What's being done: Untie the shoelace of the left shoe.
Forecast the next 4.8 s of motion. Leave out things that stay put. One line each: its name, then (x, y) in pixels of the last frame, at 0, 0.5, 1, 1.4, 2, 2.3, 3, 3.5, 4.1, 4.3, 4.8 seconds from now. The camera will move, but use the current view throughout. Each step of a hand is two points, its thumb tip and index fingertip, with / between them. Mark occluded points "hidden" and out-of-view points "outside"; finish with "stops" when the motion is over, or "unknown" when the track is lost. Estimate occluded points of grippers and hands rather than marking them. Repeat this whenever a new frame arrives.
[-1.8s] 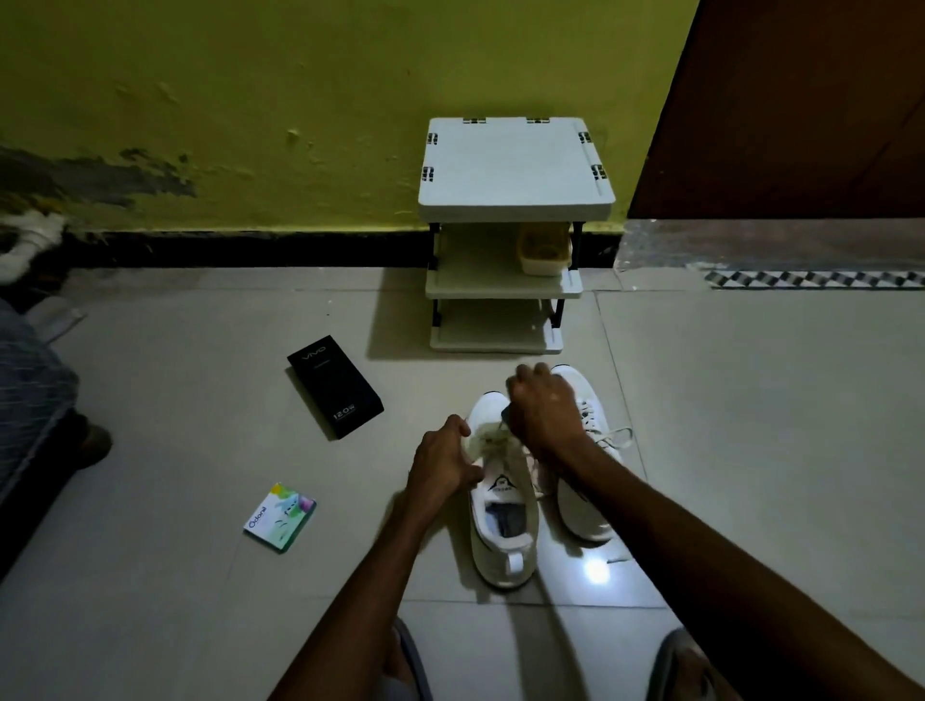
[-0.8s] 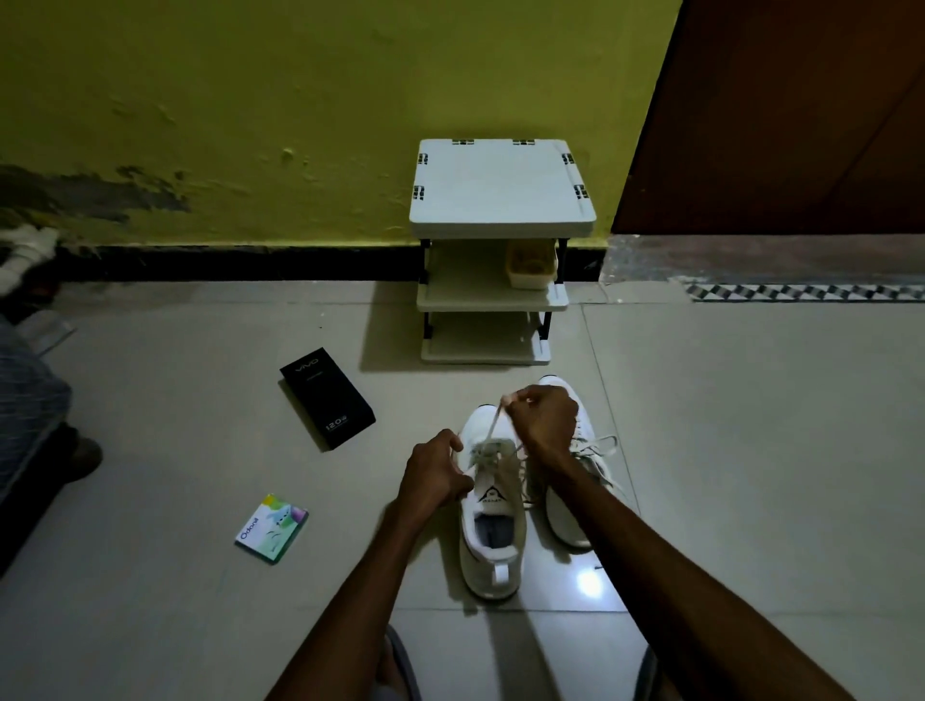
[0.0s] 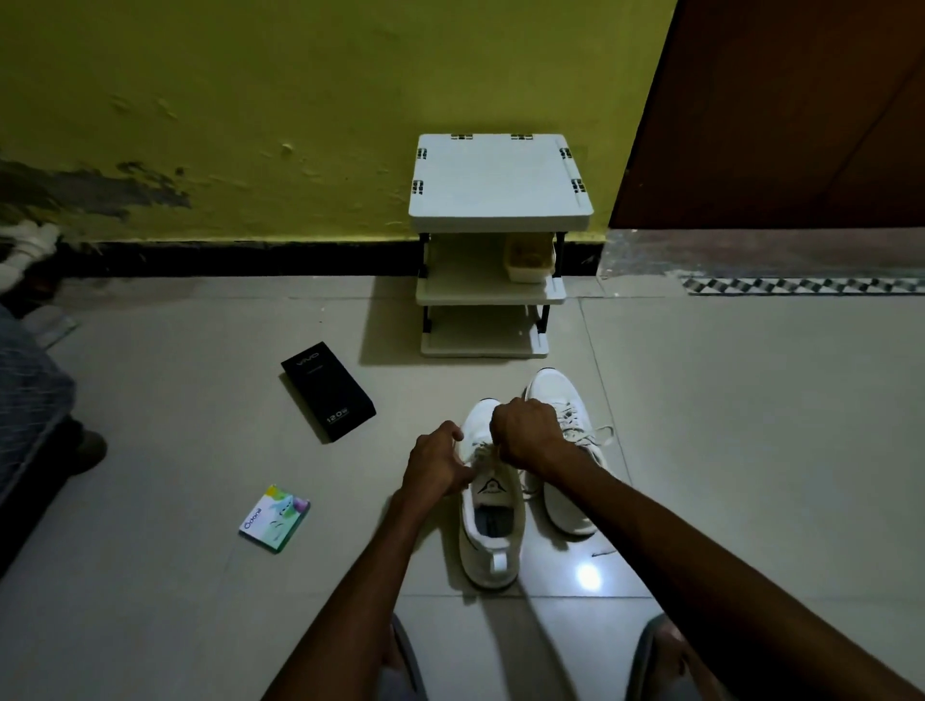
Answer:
white shoelace: (488, 448) (500, 429) (506, 447) (502, 445) (483, 421) (503, 442) (469, 444) (483, 458) (472, 456) (488, 448) (474, 457)
left hand: (477, 478)/(463, 441) (472, 475)/(481, 451) (489, 474)/(502, 466) (487, 467)/(475, 469) (455, 352)/(464, 355) (514, 431)/(506, 427) (451, 411)/(437, 426) (454, 478)/(426, 452) (470, 471)/(452, 440) stops
right hand: (504, 437)/(502, 422) (523, 430)/(506, 406) (516, 487)/(525, 492) (516, 488)/(522, 482) (527, 488)/(537, 476) (526, 490)/(535, 484) (509, 491)/(523, 484) (511, 475)/(530, 480) (480, 448)/(486, 442) (518, 428)/(529, 428) (479, 452)/(485, 443)

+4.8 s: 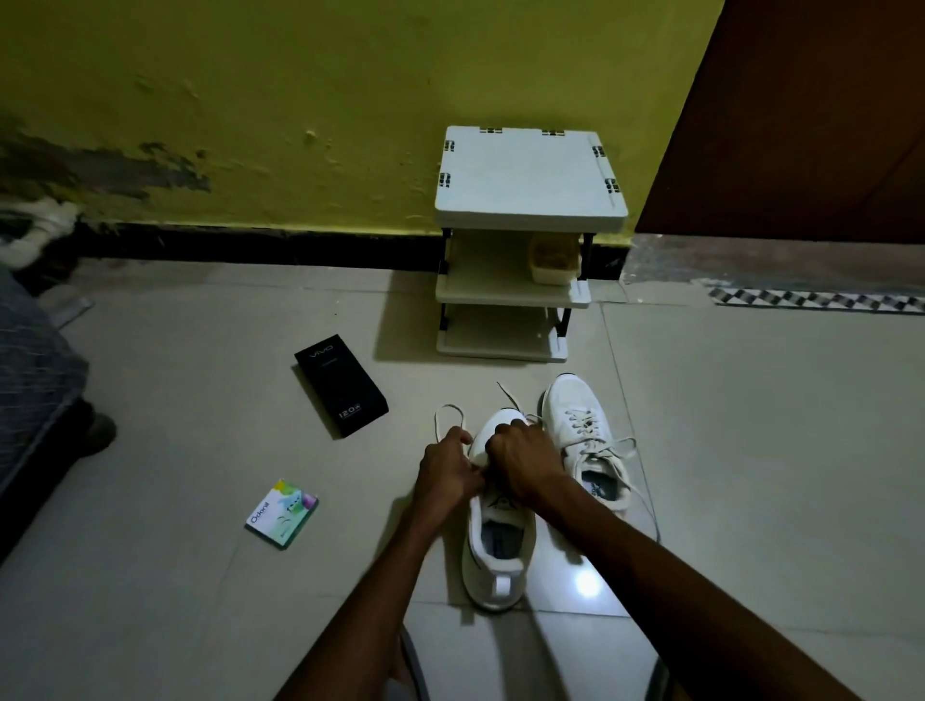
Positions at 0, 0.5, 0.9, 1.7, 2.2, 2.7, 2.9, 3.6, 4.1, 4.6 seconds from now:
white shoelace: (491, 463) (518, 439) (499, 455) (500, 463) (530, 437) (523, 458) (510, 456) (510, 459) (510, 459) (487, 456)
left hand: (486, 479)/(472, 443) (484, 482)/(476, 445) (493, 475)/(475, 442) (499, 473)/(478, 443) (488, 485)/(486, 455) (507, 487)/(517, 465) (497, 454)/(502, 445) (502, 450)/(492, 468) (512, 469)/(500, 470) (442, 416)/(435, 407)
right hand: (496, 458)/(502, 448) (545, 380)/(538, 386) (504, 453)/(514, 452) (510, 452)/(516, 450) (548, 384)/(542, 393) (526, 482)/(542, 478) (531, 486)/(543, 492) (536, 494)/(549, 488) (533, 490)/(550, 485) (538, 491)/(547, 479)

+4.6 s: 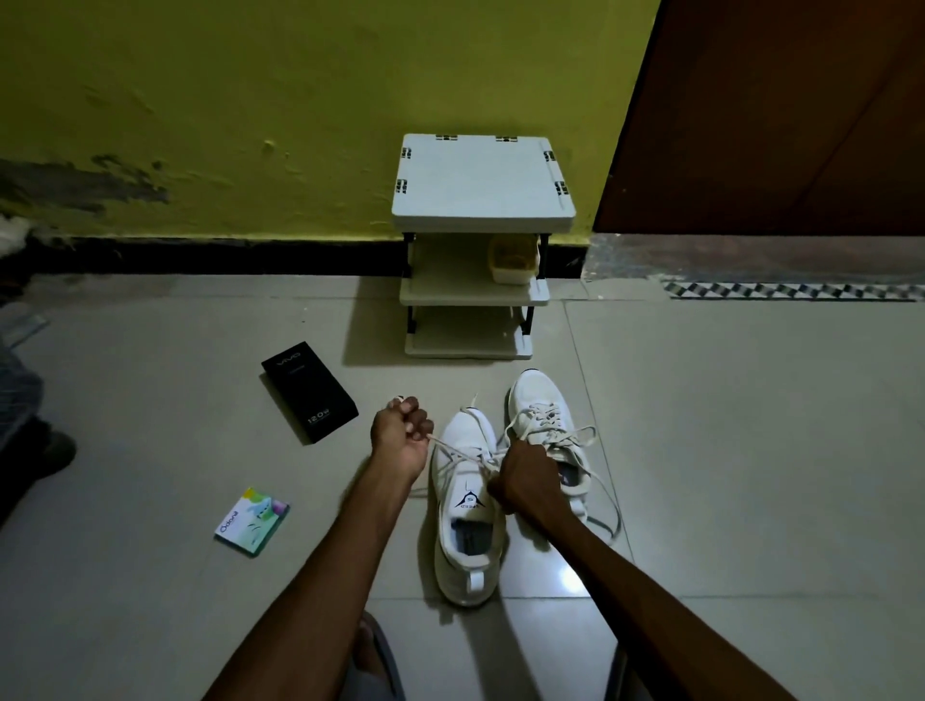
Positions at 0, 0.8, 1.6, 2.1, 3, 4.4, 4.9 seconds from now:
left hand: (408, 415)/(400, 406) (430, 428)/(401, 414) (448, 480)/(450, 476) (457, 478)/(451, 476) (454, 481)/(449, 481) (454, 488)/(446, 481) (450, 489)/(449, 477)
right hand: (502, 482)/(511, 470) (502, 488)/(508, 474) (474, 442)/(479, 436) (475, 454)/(471, 453) (467, 458)/(467, 452) (470, 424)/(476, 442) (473, 434)/(476, 435)

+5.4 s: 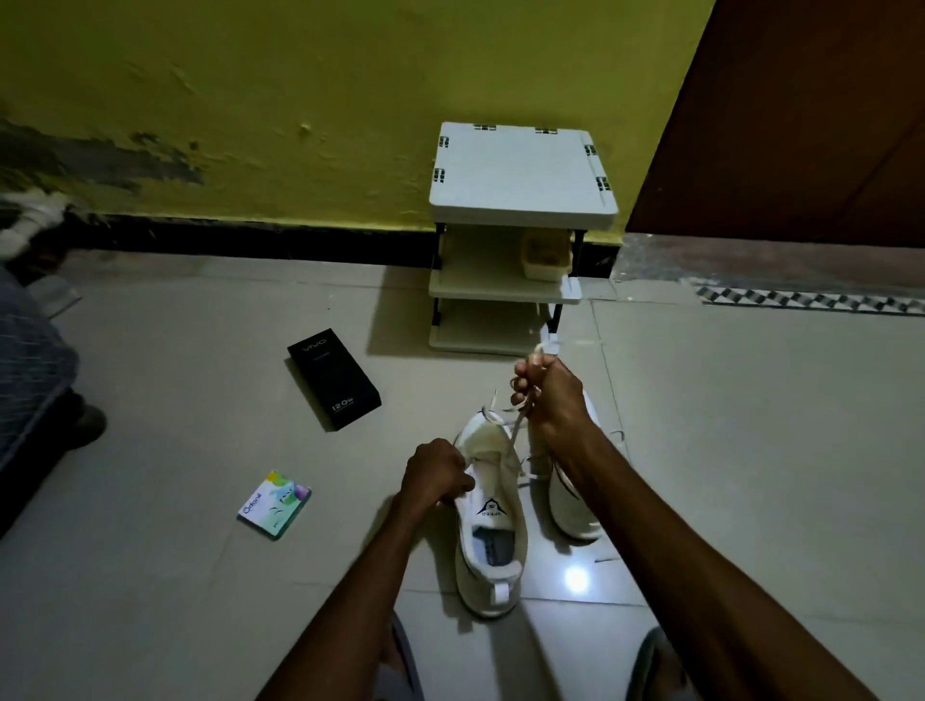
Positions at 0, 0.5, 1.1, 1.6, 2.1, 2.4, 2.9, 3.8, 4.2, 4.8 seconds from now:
white shoelace: (517, 419) (496, 454) (488, 450) (483, 445) (505, 452) (489, 429) (504, 453) (466, 440) (461, 440) (506, 382)
left hand: (466, 485)/(460, 473) (483, 470)/(496, 456) (466, 439)/(473, 445) (468, 393)/(476, 418) (507, 449)/(492, 456) (477, 391)/(485, 390) (499, 445)/(493, 448) (491, 484)/(467, 480) (467, 483)/(464, 475) (474, 485)/(470, 477)
right hand: (525, 373)/(523, 363) (503, 471)/(520, 474) (521, 492)/(534, 497) (519, 494)/(533, 492) (520, 497)/(535, 493) (523, 497)/(538, 495) (522, 495)/(534, 496) (502, 455)/(502, 450) (501, 443)/(497, 449) (526, 255)/(516, 241)

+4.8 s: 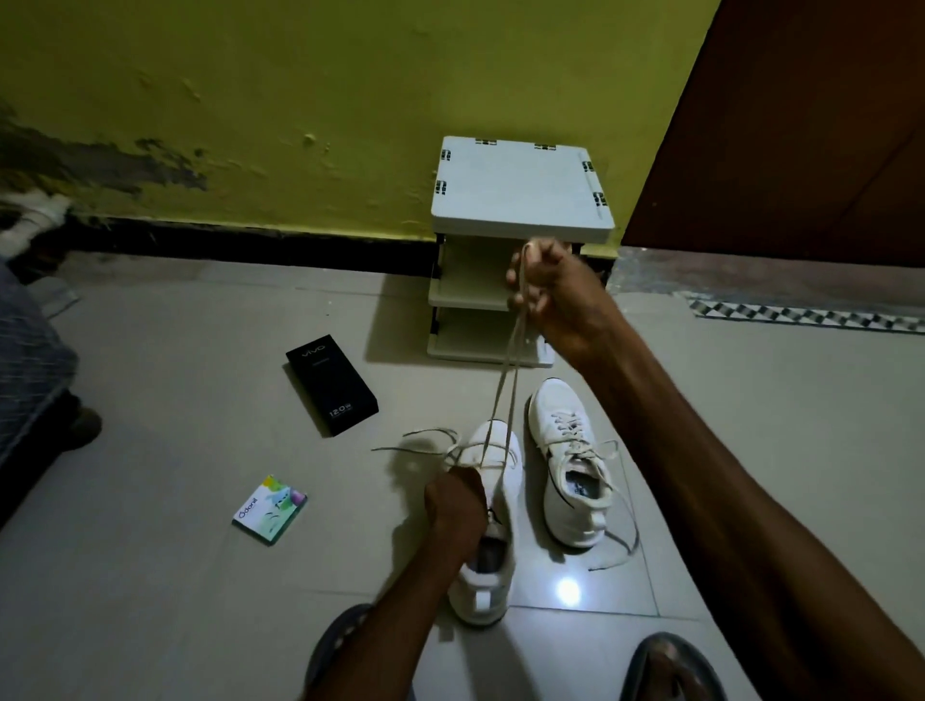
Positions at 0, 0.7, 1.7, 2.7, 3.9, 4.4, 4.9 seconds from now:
white shoelace: (504, 390) (491, 451) (509, 473) (523, 438) (504, 426) (484, 299) (567, 394)
left hand: (470, 493)/(466, 485) (472, 493)/(468, 486) (463, 495)/(460, 483) (477, 490)/(486, 469) (510, 484)/(490, 467) (509, 491)/(497, 465) (467, 476)/(474, 454)
right hand: (526, 267)/(516, 254) (508, 427)/(519, 447) (516, 494)/(548, 503) (537, 393)/(546, 427) (503, 406)/(498, 424) (480, 276)/(470, 306) (554, 376)/(551, 402)

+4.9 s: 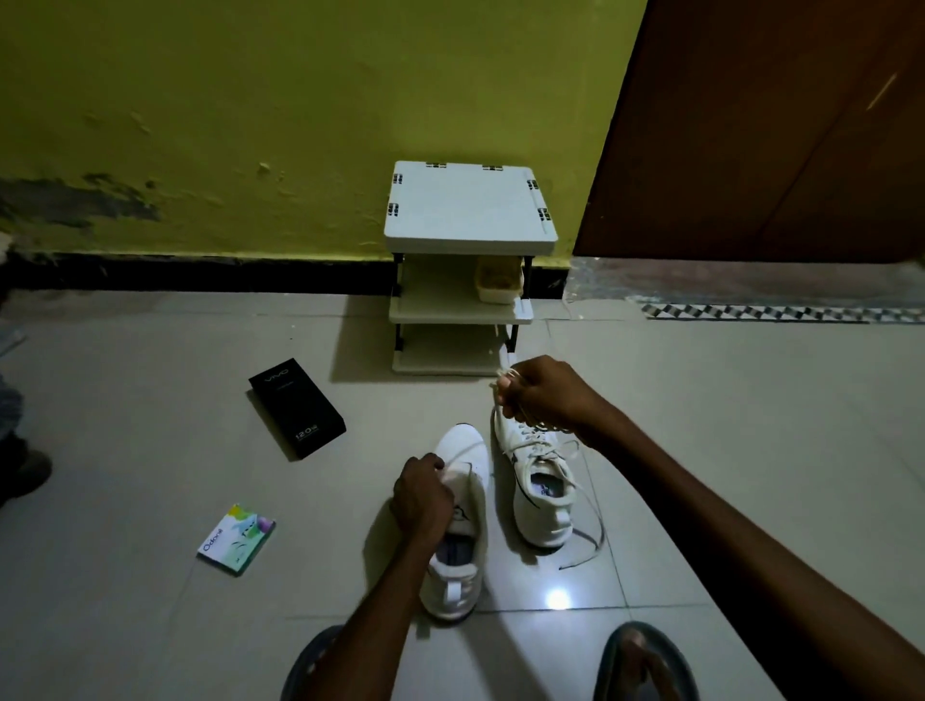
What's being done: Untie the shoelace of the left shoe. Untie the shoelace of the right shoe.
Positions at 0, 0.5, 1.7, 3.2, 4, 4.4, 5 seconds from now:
white sneaker: (457, 520) (421, 425) stops
white sneaker: (536, 470) (536, 470) (539, 464) (486, 492) (494, 499) stops
white shoelace: (519, 396) (651, 394) (689, 511) stops
white shoelace: (541, 447) (541, 447) (545, 448) (490, 472) (478, 471) (467, 483) (500, 480)
left hand: (434, 485)/(440, 464) (583, 443)/(571, 418) (533, 455)/(531, 440) (478, 459)/(484, 458) (473, 429)/(477, 436) (427, 424)/(398, 412) (493, 503)/(480, 483)
right hand: (505, 380)/(504, 405) (652, 368)/(655, 401) (590, 444)/(594, 436) (485, 502)/(509, 489) (514, 519)/(532, 510) (519, 511)/(533, 494) (521, 471)/(522, 480)

